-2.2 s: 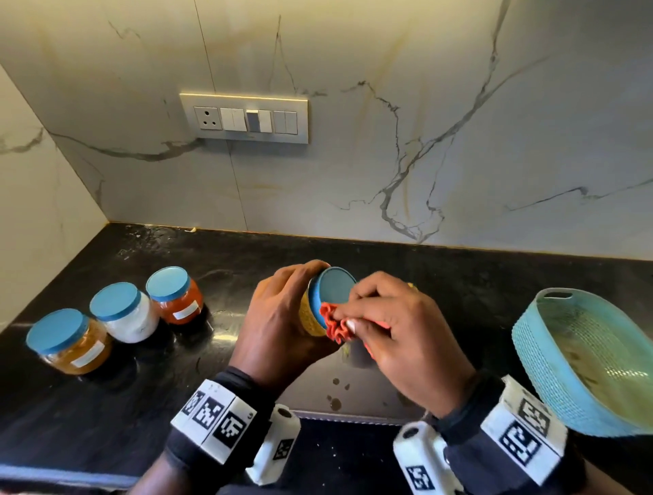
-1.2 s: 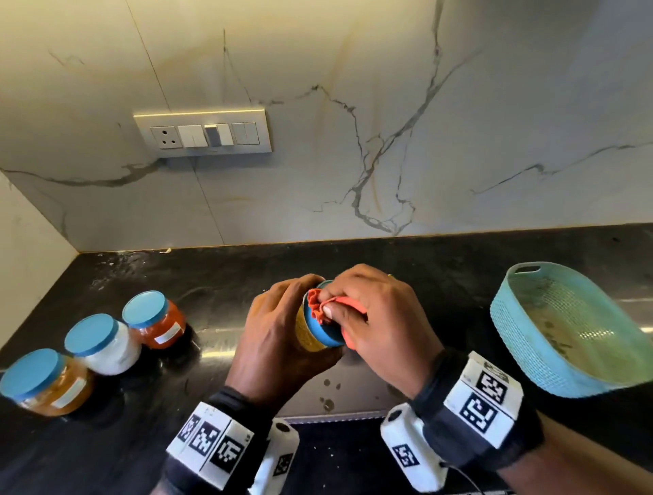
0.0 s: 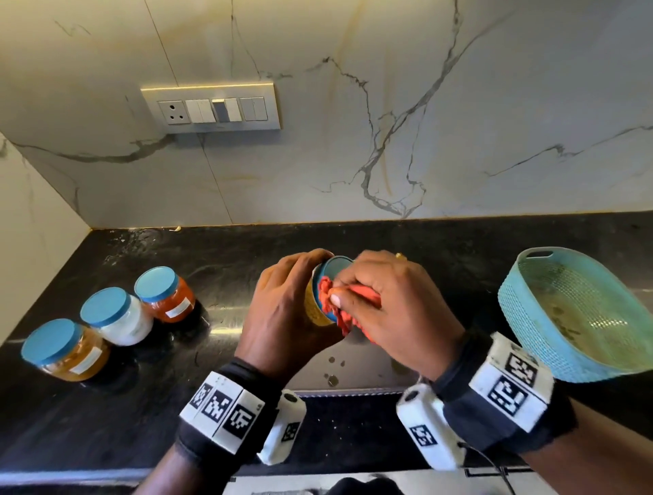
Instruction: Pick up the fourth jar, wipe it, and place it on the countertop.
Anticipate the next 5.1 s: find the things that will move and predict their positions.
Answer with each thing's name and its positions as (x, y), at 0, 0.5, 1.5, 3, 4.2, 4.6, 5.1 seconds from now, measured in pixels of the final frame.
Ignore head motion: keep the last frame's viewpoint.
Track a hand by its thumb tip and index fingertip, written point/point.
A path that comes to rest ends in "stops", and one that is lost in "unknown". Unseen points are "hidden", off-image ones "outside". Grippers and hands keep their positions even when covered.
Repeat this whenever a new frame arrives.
blue-lidded jar labelled coriander powder: (322, 294) (329, 294) (326, 295) (302, 297) (292, 278) (298, 274) (296, 269)
orange cloth: (343, 303) (356, 279) (363, 288) (331, 302) (306, 316) (314, 301) (308, 293)
left hand: (358, 324)/(332, 262) (355, 320)/(333, 257) (358, 324)/(333, 264) (341, 330)/(318, 264) (280, 259)/(293, 249) (286, 249)/(302, 246) (274, 248)/(308, 246)
right hand: (336, 293)/(337, 293) (342, 257)/(343, 257) (344, 253)/(362, 259) (310, 287)/(313, 283) (327, 313)/(313, 308) (333, 297)/(316, 305) (320, 310)/(317, 305)

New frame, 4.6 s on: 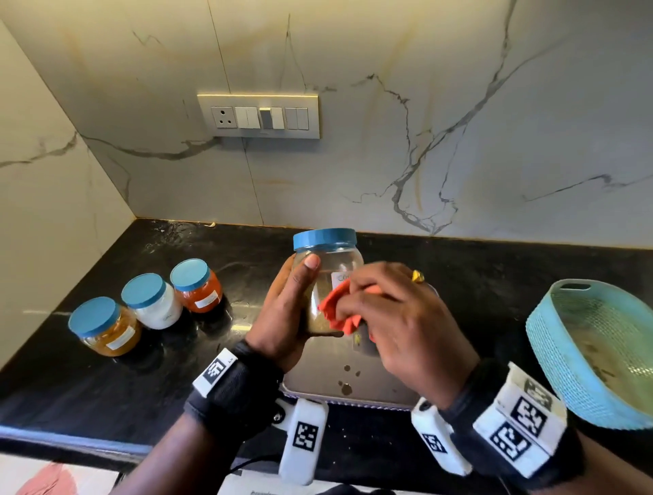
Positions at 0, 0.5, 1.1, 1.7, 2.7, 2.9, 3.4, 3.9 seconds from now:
blue-lidded jar labelled coriander powder: (328, 279) (325, 274) (334, 272) (332, 265) (326, 262) (316, 255) (321, 260) (324, 255)
orange cloth: (342, 306) (336, 299) (381, 270) (382, 262) (360, 239) (343, 276) (338, 282) (343, 295)
left hand: (320, 254)/(332, 252) (309, 252)/(338, 253) (314, 248)/(341, 242) (314, 245)/(338, 235) (326, 248)/(321, 235) (312, 239)/(311, 231) (314, 241)/(316, 233) (309, 230)/(320, 231)
right hand: (360, 305)/(343, 310) (346, 316)/(344, 311) (375, 268)/(374, 242) (373, 269)/(377, 242) (356, 244)/(355, 225) (344, 288)/(336, 268) (346, 290)/(332, 273) (351, 297)/(336, 285)

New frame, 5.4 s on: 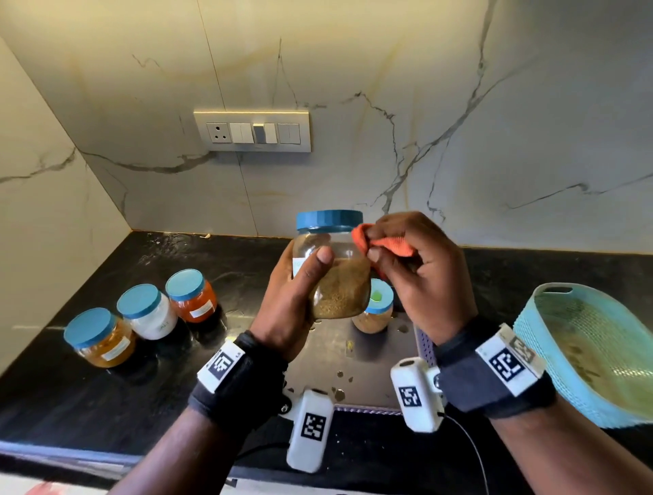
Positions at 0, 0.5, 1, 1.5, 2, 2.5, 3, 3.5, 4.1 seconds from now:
blue-lidded jar labelled coriander powder: (332, 265) (324, 259) (311, 254) (306, 251) (306, 242) (330, 256) (325, 259) (322, 257) (327, 253)
orange cloth: (377, 243) (346, 294) (334, 298) (337, 290) (343, 280) (366, 237) (360, 243) (364, 243) (350, 288)
left hand: (337, 248)/(332, 238) (312, 236)/(325, 238) (315, 236)/(312, 235) (302, 228)/(314, 232) (291, 219)/(309, 223) (338, 242)/(327, 231) (326, 239)/(320, 233) (311, 226)/(322, 230) (323, 227)/(330, 231)
right hand: (373, 249)/(371, 239) (353, 299)/(337, 290) (343, 303)/(328, 291) (343, 296)/(333, 286) (347, 279)/(339, 278) (365, 245)/(357, 236) (360, 251)/(353, 243) (361, 251)/(355, 244) (353, 301)/(338, 295)

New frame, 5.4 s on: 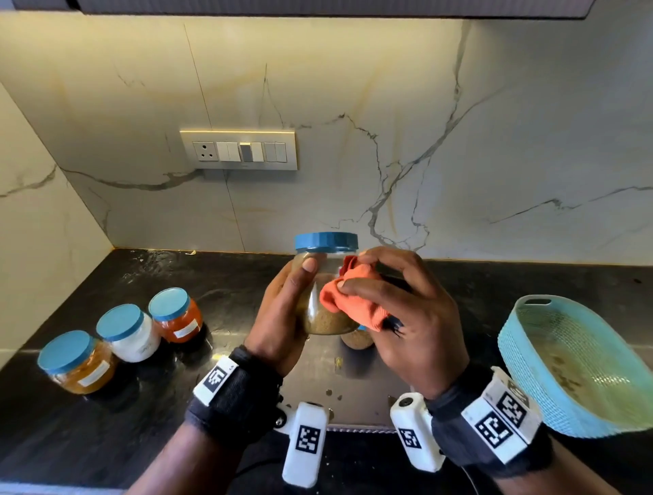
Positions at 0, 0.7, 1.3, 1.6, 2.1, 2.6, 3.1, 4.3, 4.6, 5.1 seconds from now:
blue-lidded jar labelled coriander powder: (326, 283) (326, 275) (308, 275) (316, 278) (317, 292) (310, 290) (302, 291) (156, 376) (112, 391) (116, 377)
orange cloth: (354, 294) (360, 289) (335, 309) (355, 272) (316, 313) (328, 310) (305, 336) (250, 342) (245, 363) (262, 368)
left hand: (317, 256)/(327, 254) (329, 253)/(323, 248) (298, 246)/(319, 250) (301, 248)/(325, 247) (318, 254)/(321, 268) (308, 241)/(319, 260) (289, 244)/(311, 262) (165, 352)/(151, 332) (119, 388)/(81, 355) (117, 380)/(85, 350)
right hand: (356, 310)/(349, 279) (359, 293)/(357, 270) (332, 317)/(328, 302) (347, 278)/(350, 260) (322, 320)/(308, 318) (326, 320)/(319, 297) (306, 351)/(296, 334) (244, 347)/(241, 326) (236, 365)/(235, 346) (259, 372)/(250, 353)

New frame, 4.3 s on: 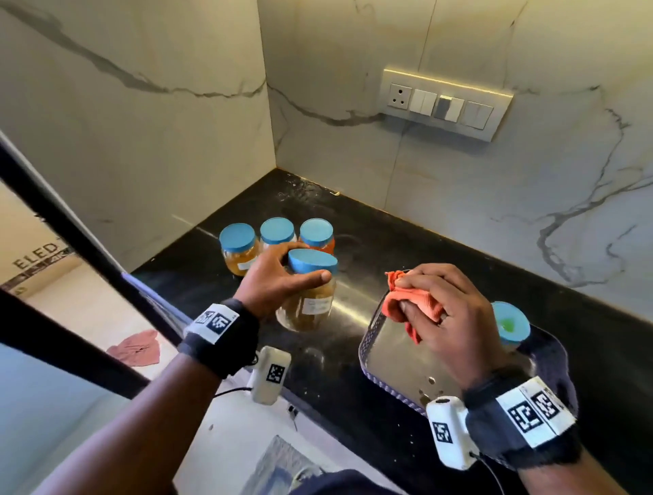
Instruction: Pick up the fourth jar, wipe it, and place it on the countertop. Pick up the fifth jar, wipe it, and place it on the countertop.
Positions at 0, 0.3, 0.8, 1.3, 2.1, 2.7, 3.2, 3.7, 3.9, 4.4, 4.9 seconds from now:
blue-lidded jar labelled coriander powder: (307, 290) (262, 284) (263, 274) stops
blue-lidded jar with golden-brown contents: (507, 328) (507, 328) (507, 328) (507, 328) (492, 331) (487, 329) (497, 325) (497, 339) (498, 339) (493, 342) (504, 333)
orange cloth: (409, 302) (393, 318) (401, 329) (432, 336) outside outside (629, 393) (574, 344) (549, 348) (541, 351) (548, 361)
left hand: (331, 275)/(315, 252) (271, 285)/(252, 246) (266, 277)/(250, 242) (263, 272)/(249, 239) (493, 353)/(480, 305) (502, 351)/(492, 304) (525, 341)/(515, 294) (528, 379)/(518, 312) (537, 385)/(529, 313) (535, 391)/(533, 321) (542, 386)/(533, 310)
right hand: (403, 303)/(405, 283) (386, 316)/(387, 298) (396, 331)/(395, 310) (425, 336)/(424, 315) outside (646, 417)/outside (626, 383)/(640, 372) (574, 357)/(589, 322) (554, 365)/(555, 328) (531, 364)/(540, 333) (548, 371)/(551, 347)

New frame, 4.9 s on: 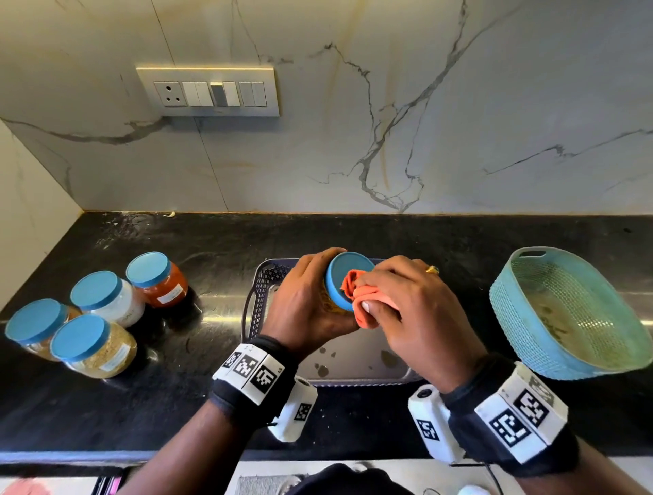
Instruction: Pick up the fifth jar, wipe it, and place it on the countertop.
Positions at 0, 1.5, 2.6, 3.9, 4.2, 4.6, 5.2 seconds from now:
blue-lidded jar with golden-brown contents: (345, 284) (332, 263) (335, 282) (346, 269) (342, 265) (343, 265) (340, 260)
orange cloth: (364, 297) (342, 287) (363, 287) (364, 300) (369, 306) (367, 263) (373, 261)
left hand: (371, 318)/(347, 257) (353, 303)/(331, 240) (361, 318)/(348, 251) (368, 309)/(346, 246) (362, 300)/(340, 243) (368, 302)/(347, 240) (358, 303)/(343, 239)
right hand: (367, 305)/(362, 284) (341, 286)/(331, 268) (348, 275)/(350, 256) (360, 292)/(347, 273) (356, 296)/(349, 276) (353, 250)/(353, 234) (368, 249)/(357, 243)

